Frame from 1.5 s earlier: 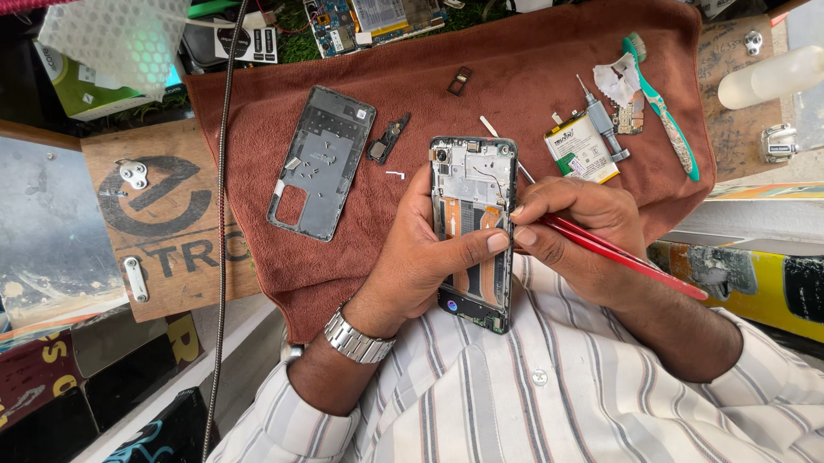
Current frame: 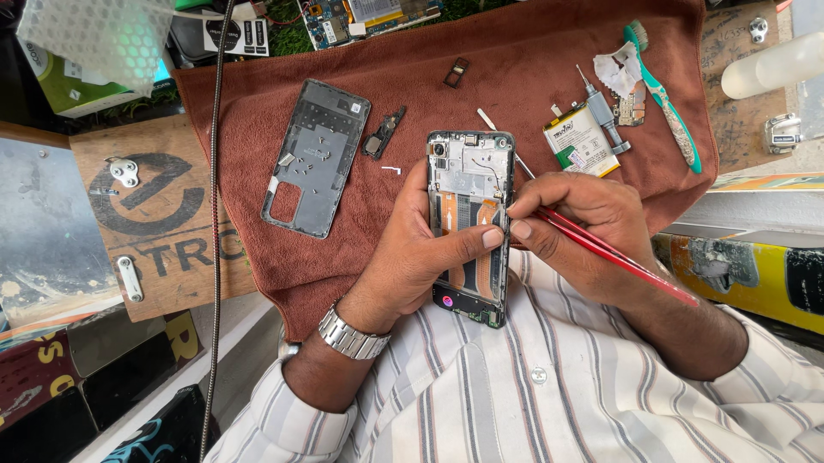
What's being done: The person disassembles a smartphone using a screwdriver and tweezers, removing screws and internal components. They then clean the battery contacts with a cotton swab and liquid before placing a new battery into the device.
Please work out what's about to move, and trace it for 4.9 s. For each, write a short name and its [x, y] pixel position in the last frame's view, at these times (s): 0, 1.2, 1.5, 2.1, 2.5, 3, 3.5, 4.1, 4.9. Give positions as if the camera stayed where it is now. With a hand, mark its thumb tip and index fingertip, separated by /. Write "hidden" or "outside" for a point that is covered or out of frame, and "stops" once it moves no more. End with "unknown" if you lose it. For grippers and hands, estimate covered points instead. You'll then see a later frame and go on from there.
red tweezers: [608, 252] [610, 254] [615, 250] [626, 249] [622, 251] [625, 245] [621, 243] [622, 235] [627, 232]
left hand: [493, 233]/[470, 162] [495, 237]/[470, 166] [499, 241]/[474, 166] [505, 248]/[477, 171] [504, 247]/[475, 169] [504, 246]/[471, 163] [504, 246]/[475, 167] [505, 246]/[474, 167] [509, 259]/[480, 167]
right hand: [519, 228]/[516, 215] [520, 230]/[520, 216] [524, 229]/[532, 197] [530, 227]/[525, 185] [527, 227]/[525, 186] [528, 225]/[528, 185] [528, 225]/[523, 188] [529, 230]/[524, 186] [543, 228]/[528, 205]

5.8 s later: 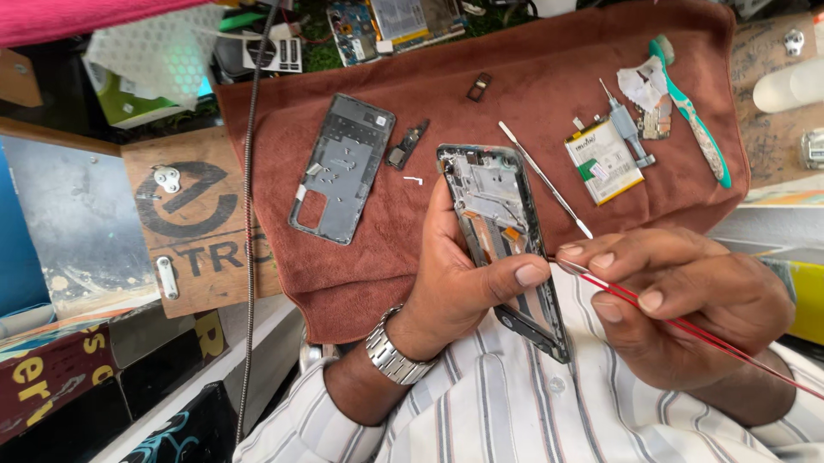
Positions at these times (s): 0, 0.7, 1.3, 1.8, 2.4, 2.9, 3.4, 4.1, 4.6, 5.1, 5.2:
red tweezers: [689, 328] [690, 327] [683, 321] [674, 327] [646, 331] [698, 295] [705, 300] [681, 275] [683, 283] [673, 293] [678, 285]
left hand: [540, 266]/[499, 172] [547, 281]/[504, 189] [545, 283]/[502, 184] [547, 285]/[506, 188] [541, 272]/[507, 181] [549, 281]/[517, 192] [556, 282]/[509, 187] [539, 257]/[500, 170] [538, 251]/[497, 170] [538, 253]/[496, 175] [538, 254]/[499, 177]
right hand: [603, 292]/[647, 286] [598, 290]/[631, 280] [598, 290]/[624, 277] [594, 291]/[628, 284] [576, 297]/[617, 293] [576, 263]/[569, 263] [578, 258]/[576, 264] [574, 249]/[565, 238] stops

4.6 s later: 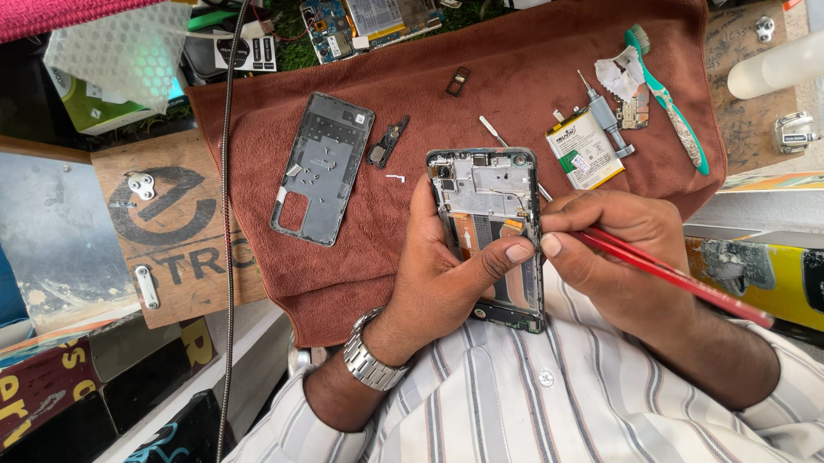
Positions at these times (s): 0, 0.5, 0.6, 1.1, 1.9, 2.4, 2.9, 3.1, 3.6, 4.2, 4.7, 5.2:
red tweezers: [662, 271] [653, 282] [658, 274] [649, 273] [664, 264] [671, 257] [669, 258] [669, 267] [648, 243] [643, 261] [661, 252] [668, 254]
left hand: [519, 247]/[477, 168] [520, 248]/[476, 173] [520, 249]/[479, 174] [522, 249]/[479, 180] [523, 250]/[484, 176] [526, 249]/[485, 179] [528, 250]/[490, 181] [528, 250]/[489, 180] [522, 240]/[487, 182] [517, 242]/[478, 184] [525, 251]/[491, 186] [534, 255]/[486, 201]
right hand: [548, 244]/[545, 232] [551, 243]/[543, 236] [551, 242]/[545, 236] [551, 240]/[546, 235] [554, 243]/[548, 238] [556, 246]/[552, 241] [558, 249]/[555, 239] [554, 249]/[556, 244] [548, 236]/[546, 235] [544, 239]/[535, 238] [556, 242]/[551, 243] [559, 245]/[569, 249]

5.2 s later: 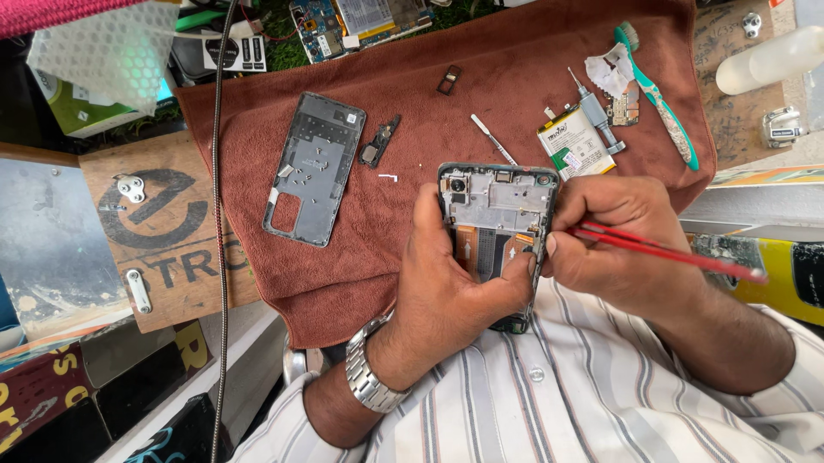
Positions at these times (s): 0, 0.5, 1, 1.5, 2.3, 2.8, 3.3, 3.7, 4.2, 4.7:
opened smartphone chassis: [493, 246] [484, 242] [477, 237] [469, 237] [462, 233] [475, 240] [477, 241] [474, 238] [467, 236] [464, 218]
red tweezers: [658, 252] hidden hidden hidden [576, 276] [596, 229] [602, 230] [602, 235] [595, 243] [588, 233]
left hand: [526, 255]/[479, 202] [513, 249]/[480, 187] [504, 241]/[471, 178] [498, 238]/[466, 174] [497, 236]/[451, 177] [505, 247]/[468, 180] [509, 248]/[472, 182] [502, 243]/[464, 176] [500, 239]/[459, 178] [472, 219]/[447, 182]
right hand: [551, 245]/[561, 249] [554, 228]/[541, 229] [541, 214]/[531, 221] [584, 217]/[554, 209] [520, 230]/[520, 231] [543, 225]/[532, 231] [543, 225]/[538, 233] [538, 222]/[529, 231] [526, 233]/[517, 229] [533, 208]/[508, 197]

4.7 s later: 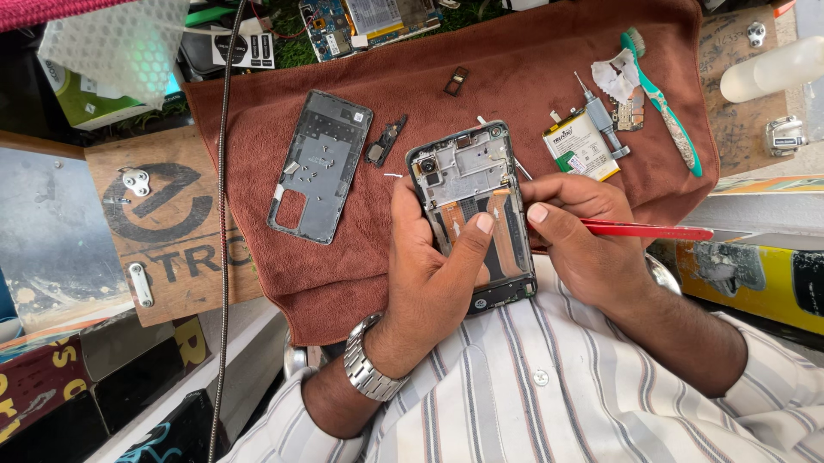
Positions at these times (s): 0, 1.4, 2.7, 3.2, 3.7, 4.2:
opened smartphone chassis: [472, 217] [427, 185] [439, 164] [447, 162] [456, 163] [465, 162]
red tweezers: [622, 229] [655, 132] [629, 130] stops
white and yellow phone battery: [581, 150] [581, 150] [567, 161] [556, 148] [482, 196] [471, 198]
left hand: [481, 219]/[456, 181] [414, 180]/[407, 155] [413, 176]/[415, 150] [421, 173]/[424, 148] [434, 180]/[439, 154] [443, 182]/[452, 151]
right hand: [540, 209]/[515, 198] [611, 142]/[639, 120] [560, 189]/[600, 118] [574, 147]/[579, 118] [506, 193]/[499, 162] [496, 185]/[497, 169]

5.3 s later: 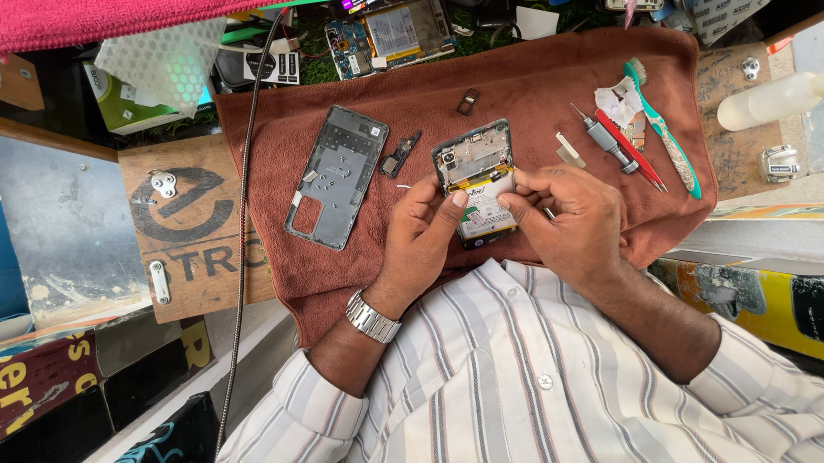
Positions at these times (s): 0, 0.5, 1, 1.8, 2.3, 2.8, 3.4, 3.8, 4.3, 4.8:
opened smartphone chassis: [479, 185] [471, 190] [398, 188] [441, 223] [444, 224] [444, 224] [441, 212] [448, 214] [456, 218] [451, 213]
white and yellow phone battery: [484, 206] [477, 210] [403, 206] [437, 239] [440, 240] [439, 239] [437, 229] [444, 232] [456, 235] [453, 236]
white cloth scrap: [619, 102] [619, 102] [619, 102] [619, 102] [619, 102] [612, 106] [596, 169] [532, 175] [519, 194] [507, 216]
tiny dark flex strip: hidden hidden [507, 209] [551, 170] stops
left hand: [460, 198]/[470, 174] [452, 193]/[463, 173] [378, 173]/[389, 150] [430, 200]/[429, 177] [432, 203]/[427, 175] [434, 203]/[431, 179] [427, 189]/[432, 170] [435, 195]/[437, 170] [448, 208]/[450, 166] [489, 224]/[493, 211]
right hand: [505, 196]/[512, 173] [506, 195]/[515, 172] [506, 222]/[503, 193] [595, 142]/[592, 123] [614, 142]/[623, 131] [641, 94]/[637, 89] [617, 167]/[609, 160] [535, 185]/[540, 172] [517, 203]/[512, 179] [507, 221]/[509, 205]

